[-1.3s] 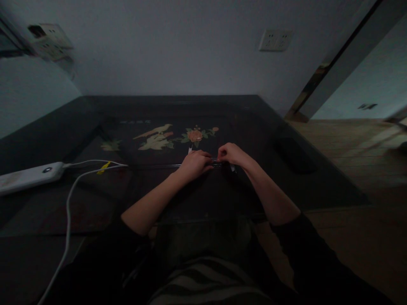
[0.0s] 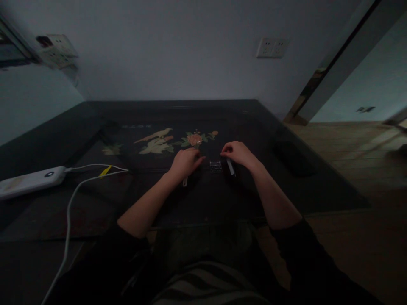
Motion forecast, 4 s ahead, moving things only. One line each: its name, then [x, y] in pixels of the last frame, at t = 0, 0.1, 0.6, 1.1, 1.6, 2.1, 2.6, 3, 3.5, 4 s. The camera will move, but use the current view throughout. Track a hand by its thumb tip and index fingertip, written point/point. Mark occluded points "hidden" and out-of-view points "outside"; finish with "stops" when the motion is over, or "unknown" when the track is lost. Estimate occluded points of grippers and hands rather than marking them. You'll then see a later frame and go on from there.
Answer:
slim white-handled tool: [187, 170] [187, 170] [188, 169] [191, 169] [193, 170] [196, 167] [205, 169] [202, 166] [211, 169] [218, 168]
clear plastic razor cap: [215, 165] [215, 165] [215, 165] [215, 165] [215, 165] [215, 165] [215, 165] [213, 164] [241, 158] [244, 160]
left hand: [204, 159]/[199, 159] [195, 155]/[189, 158] [191, 163]/[189, 160] [194, 165]/[193, 160] [197, 167]/[198, 160] [199, 162]/[203, 163] [206, 162]/[210, 163] [203, 161]/[206, 160] [212, 163]/[213, 164] [219, 161]/[219, 161]
right hand: [222, 154]/[222, 154] [223, 153]/[224, 153] [220, 160]/[221, 158] [225, 162]/[227, 160] [226, 161]/[225, 159] [231, 164]/[230, 162] [229, 160]/[230, 160] [213, 172]/[209, 161] [238, 164]/[238, 154] [238, 164]/[238, 159]

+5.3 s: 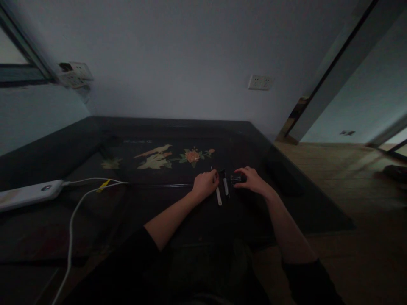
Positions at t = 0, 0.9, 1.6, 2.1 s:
left hand: [217, 180]/[218, 178] [233, 198]/[230, 181] [162, 163]/[157, 168] [159, 168]/[154, 171]
right hand: [235, 186]/[235, 174] [237, 188]/[235, 178] [248, 162]/[252, 168] [245, 161]/[246, 169]

